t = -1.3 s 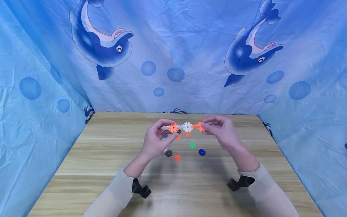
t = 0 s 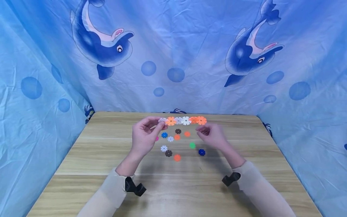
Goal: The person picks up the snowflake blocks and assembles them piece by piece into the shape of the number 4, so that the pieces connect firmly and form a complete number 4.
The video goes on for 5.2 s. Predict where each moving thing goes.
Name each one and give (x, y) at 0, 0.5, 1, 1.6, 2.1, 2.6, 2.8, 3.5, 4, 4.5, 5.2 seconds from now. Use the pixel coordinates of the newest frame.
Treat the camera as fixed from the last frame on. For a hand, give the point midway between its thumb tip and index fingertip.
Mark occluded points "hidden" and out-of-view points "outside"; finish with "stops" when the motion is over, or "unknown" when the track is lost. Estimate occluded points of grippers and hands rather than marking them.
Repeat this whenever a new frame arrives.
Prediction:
orange and white snowflake block chain: (185, 121) (185, 120) (185, 121) (184, 123) (184, 124) (183, 122) (182, 121) (182, 121) (184, 123) (183, 125) (186, 128)
green snowflake block: (192, 145) (192, 145) (192, 145) (192, 147) (193, 139) (205, 119) (205, 117) (206, 120) (205, 122) (205, 123) (208, 121)
left hand: (160, 122) (160, 122) (161, 122) (159, 124) (159, 125) (158, 124) (158, 123) (157, 123) (159, 125) (161, 126) (166, 132)
right hand: (194, 133) (189, 143) (187, 147) (187, 150) (191, 139) (202, 121) (205, 117) (206, 120) stops

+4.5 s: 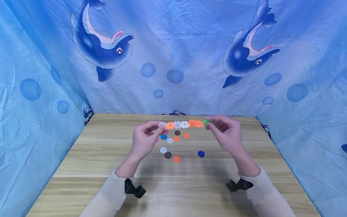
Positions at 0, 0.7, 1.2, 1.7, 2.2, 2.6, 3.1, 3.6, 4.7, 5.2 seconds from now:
orange and white snowflake block chain: (184, 125) (186, 128) (184, 132) (184, 132) (182, 132) (181, 132) (182, 131) (182, 132) (190, 121) (189, 122)
green snowflake block: (206, 122) (209, 120) (204, 122) (204, 125) (202, 127) (202, 127) (203, 125) (203, 127) (209, 107) (208, 106)
left hand: (162, 127) (167, 132) (180, 133) (179, 134) (177, 133) (176, 134) (177, 132) (178, 133) (172, 131) (173, 133)
right hand: (205, 122) (205, 120) (202, 122) (201, 125) (200, 128) (200, 128) (200, 125) (201, 127) (207, 107) (205, 105)

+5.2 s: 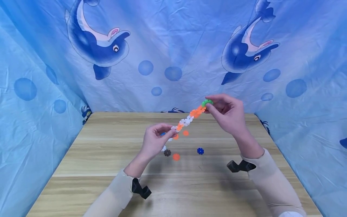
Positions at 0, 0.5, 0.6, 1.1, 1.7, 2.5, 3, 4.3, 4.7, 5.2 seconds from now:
orange and white snowflake block chain: (189, 119) (181, 113) (180, 113) (180, 111) (177, 109) (175, 109) (176, 110) (180, 111) stops
green snowflake block: (207, 103) (198, 94) (198, 94) (196, 91) (194, 89) (190, 86) (190, 88) (198, 88) stops
dark blue snowflake block: (200, 151) (200, 151) (200, 151) (200, 151) (200, 151) (200, 151) (200, 151) (201, 149) (201, 149) (198, 130)
left hand: (172, 131) (167, 126) (166, 126) (165, 124) (164, 124) (162, 124) (162, 125) (166, 125) stops
right hand: (204, 103) (210, 101) (211, 103) (210, 111) (209, 123) (203, 138) (201, 143) (197, 151) (198, 151) (198, 133)

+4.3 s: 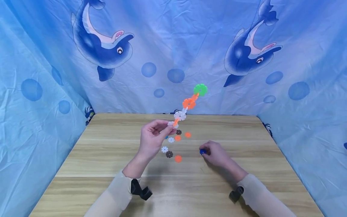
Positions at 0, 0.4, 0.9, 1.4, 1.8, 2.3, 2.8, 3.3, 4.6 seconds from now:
orange and white snowflake block chain: (183, 113) (183, 112) (184, 112) (186, 113) (187, 113) (191, 115) (192, 115) (194, 115) (190, 113)
green snowflake block: (201, 90) (201, 89) (202, 89) (203, 90) (205, 91) (211, 94) stops
dark blue snowflake block: (203, 151) (203, 151) (201, 132) (194, 129) (188, 127) (186, 126) (185, 126) hidden (182, 125)
left hand: (169, 127) (169, 127) (171, 127) (173, 128) (175, 128) (175, 128) (175, 129) (176, 128) (168, 125)
right hand: (199, 153) (200, 153) (200, 135) (195, 132) (190, 130) (187, 129) (186, 129) (184, 130) (185, 133)

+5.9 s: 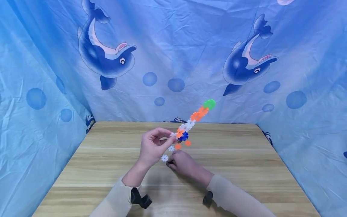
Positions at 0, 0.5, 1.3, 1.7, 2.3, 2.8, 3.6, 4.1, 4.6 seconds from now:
green snowflake block: (209, 104) (214, 107) (212, 105) (212, 105) (211, 105) (214, 111) (207, 104) stops
brown snowflake block: (169, 162) (174, 162) (192, 135) (192, 134) (191, 134) (192, 137) (189, 133) stops
right hand: (164, 166) (169, 163) (189, 137) (191, 135) (188, 137) (189, 140) (190, 131) (184, 130) (176, 133)

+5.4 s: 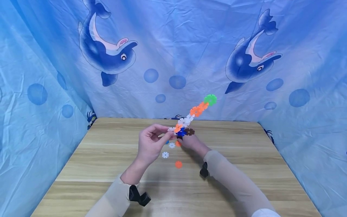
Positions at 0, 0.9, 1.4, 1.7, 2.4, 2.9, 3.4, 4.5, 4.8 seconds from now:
orange and white snowflake block chain: (189, 119) (185, 115) (183, 114) (183, 114) (185, 116) (184, 117) stops
green snowflake block: (210, 100) (207, 95) (203, 93) (202, 93) (206, 96) stops
brown snowflake block: (190, 131) (188, 129) (185, 127) (185, 126) (187, 128) (187, 129) stops
brown snowflake block: (179, 137) (186, 131) (193, 125) (197, 126) (195, 130) (193, 130) (195, 132) (197, 133) (200, 135)
right hand: (173, 138) (180, 131) (190, 126) (195, 128) (192, 133) (192, 134) (192, 136) (181, 127) (172, 131)

